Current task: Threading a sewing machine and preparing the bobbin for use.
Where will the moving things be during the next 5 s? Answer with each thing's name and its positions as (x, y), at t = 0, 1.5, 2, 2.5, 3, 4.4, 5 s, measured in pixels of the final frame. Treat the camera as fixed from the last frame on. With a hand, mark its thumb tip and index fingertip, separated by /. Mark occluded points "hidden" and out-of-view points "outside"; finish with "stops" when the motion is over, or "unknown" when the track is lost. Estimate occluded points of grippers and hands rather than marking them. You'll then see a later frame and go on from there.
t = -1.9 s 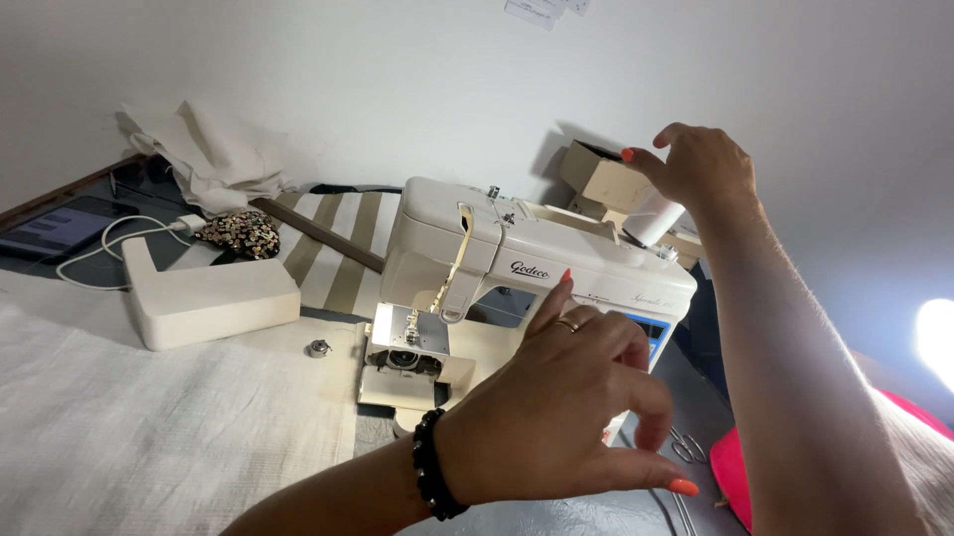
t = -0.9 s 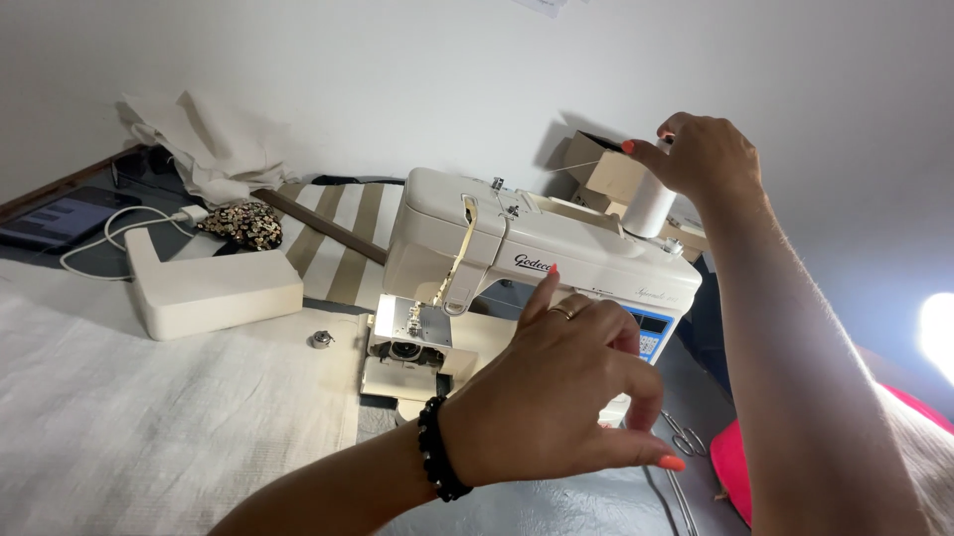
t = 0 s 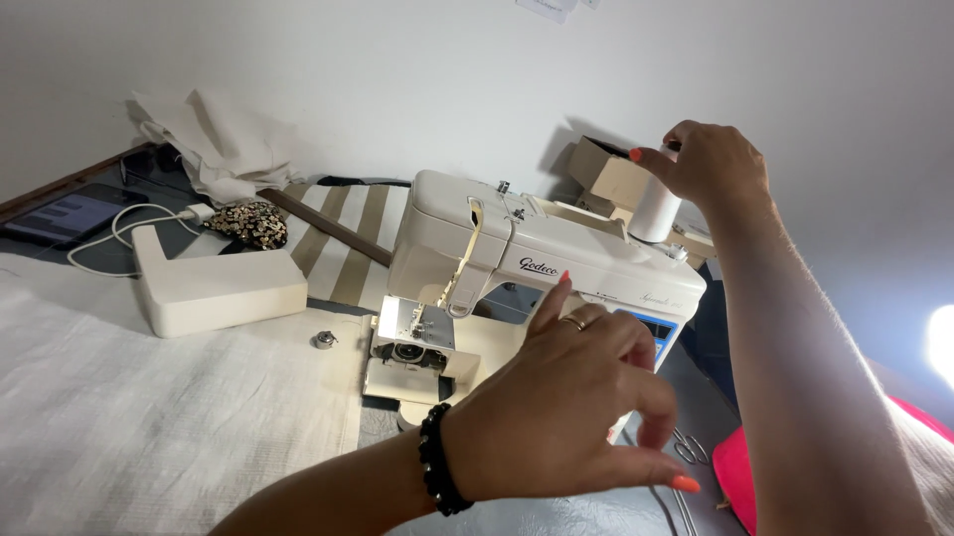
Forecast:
left hand: (689, 485)/(643, 452) (689, 499)/(642, 463) (694, 507)/(650, 471) (693, 514)/(643, 473) (689, 519)/(630, 475) (693, 527)/(640, 488) (696, 530)/(641, 482)
right hand: (637, 153)/(670, 151) (670, 147)/(672, 147) (646, 143)/(667, 150) (645, 143)/(667, 153) (648, 144)/(668, 155) stops

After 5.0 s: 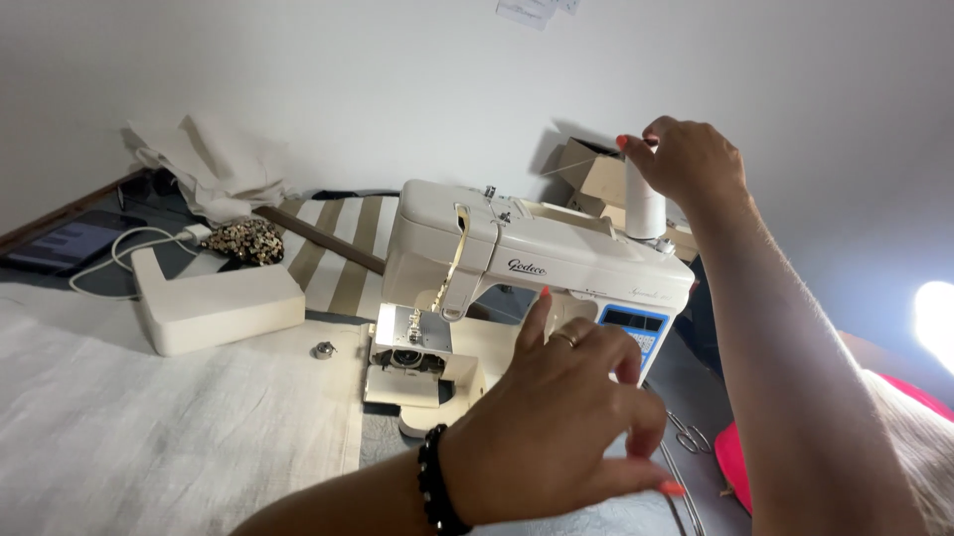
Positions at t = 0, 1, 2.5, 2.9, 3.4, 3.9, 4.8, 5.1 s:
white thread spool: (644, 198) (642, 219) (656, 201) (656, 201) (648, 213) stops
left hand: (683, 519)/(632, 477) (690, 522)/(650, 489) (664, 470)/(645, 427) (681, 490)/(638, 458) (664, 441)/(623, 418) (673, 450)/(622, 422) (680, 473)/(639, 438) (670, 462)/(637, 434)
right hand: (632, 142)/(650, 146) (631, 149)/(650, 154) (667, 252)/(658, 253) (745, 217)/(687, 237) (636, 136)/(652, 117) (625, 144)/(640, 149) (627, 146)/(646, 151) (622, 152)/(639, 165)

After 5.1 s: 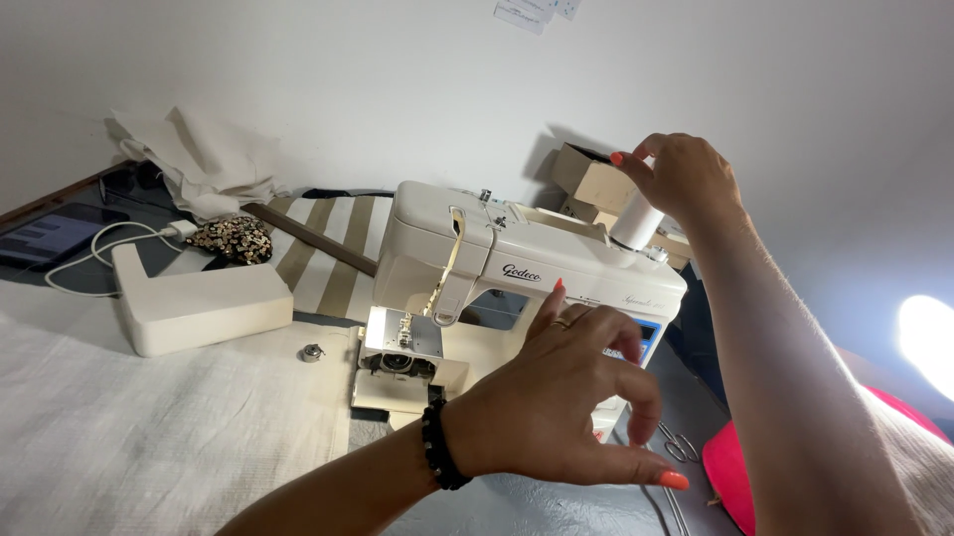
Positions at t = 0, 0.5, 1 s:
left hand: (662, 472)/(628, 442) (663, 470)/(630, 435) (647, 396)/(641, 361)
right hand: (617, 154)/(633, 168) (653, 147)/(656, 137) (701, 226)/(659, 253)

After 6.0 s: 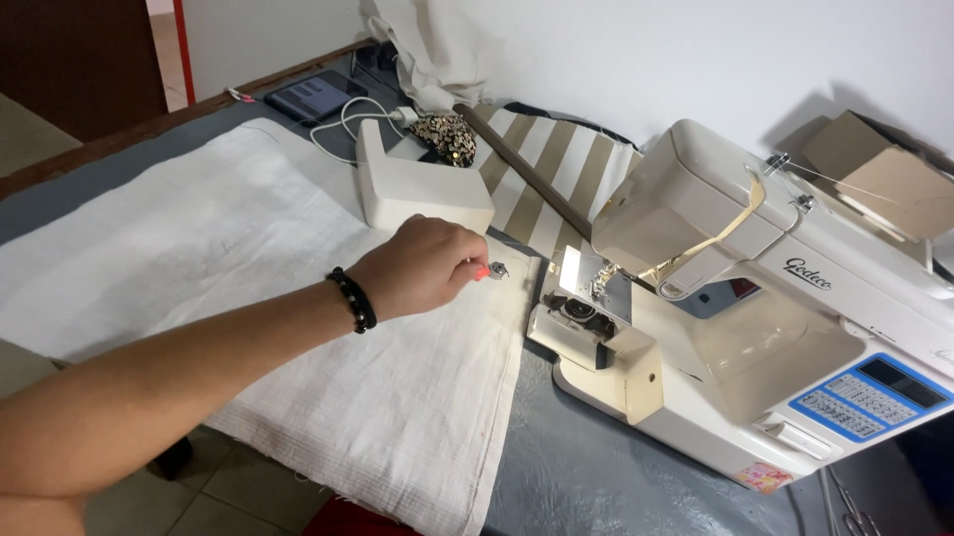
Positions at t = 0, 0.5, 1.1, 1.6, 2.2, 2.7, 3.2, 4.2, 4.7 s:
small metal bobbin: hidden hidden (701, 466) (653, 346) (600, 357) (592, 356) (589, 359) hidden hidden
metal bobbin case: (496, 271) (496, 271) (496, 271) (538, 302) (597, 346) (599, 356) (602, 360) (621, 311) (638, 344)
left hand: (475, 284)/(472, 291) (474, 516)/(465, 520) (451, 469)/(451, 498) (504, 285)/(499, 283) (587, 342)/(598, 327) (589, 351)/(600, 339) (594, 376)/(611, 350) (598, 312)/(608, 291) (612, 354)/(620, 326)

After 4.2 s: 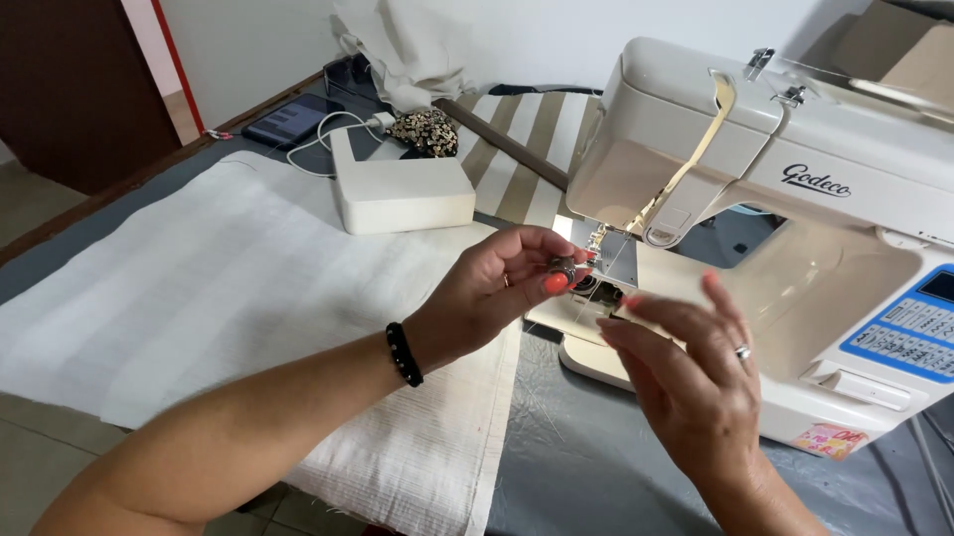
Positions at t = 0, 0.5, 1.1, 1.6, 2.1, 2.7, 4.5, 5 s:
metal bobbin case: (562, 268) (580, 301) (584, 320) (576, 323) (581, 321) (580, 303) (461, 248) (463, 268)
left hand: (557, 278)/(569, 253) (579, 319)/(585, 288) (580, 327)/(593, 297) (585, 336)/(600, 318) (574, 326)/(590, 303) (570, 319)/(588, 295) (463, 261)/(481, 236) (662, 293)/(598, 303)
right hand: (599, 336)/(608, 327) (584, 343)/(579, 339) (627, 317)/(628, 319) (624, 323)/(629, 324) (630, 318)/(634, 320) (601, 340)/(606, 351) outside outside

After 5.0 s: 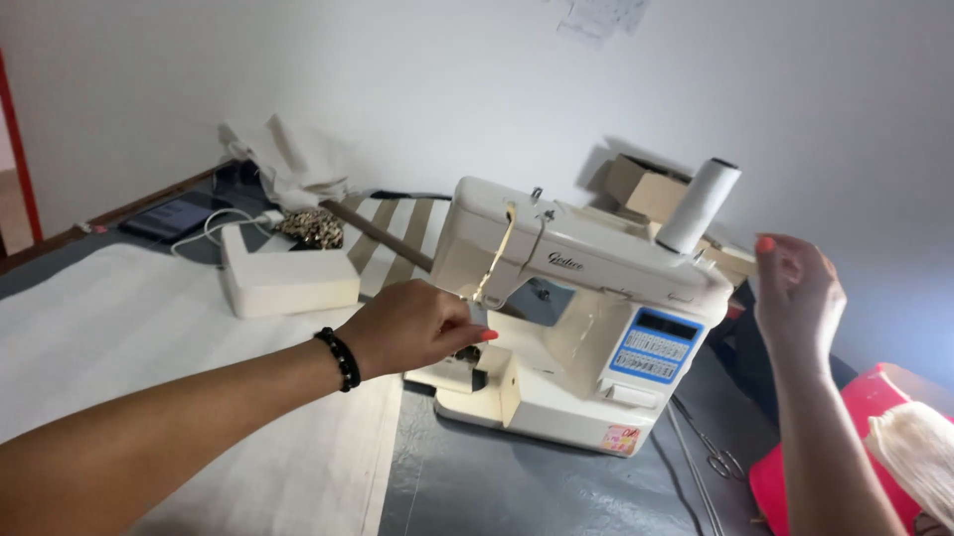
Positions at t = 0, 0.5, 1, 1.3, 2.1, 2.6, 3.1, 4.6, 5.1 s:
left hand: (487, 332)/(453, 346) (564, 182)/(561, 177) (541, 187)/(533, 188) (494, 113)/(497, 124) (217, 101)/(197, 125) (191, 164)/(183, 171) (632, 366)/(544, 355) (652, 206)/(654, 214) (645, 201)/(649, 211)
right hand: (764, 238)/(772, 240) (554, 209)/(555, 199) (579, 178)/(577, 183) (591, 178)/(589, 184) (554, 196)/(552, 203) (674, 161)/(667, 146) (715, 173)/(700, 153) (708, 171)/(726, 135) (684, 193)/(704, 153)

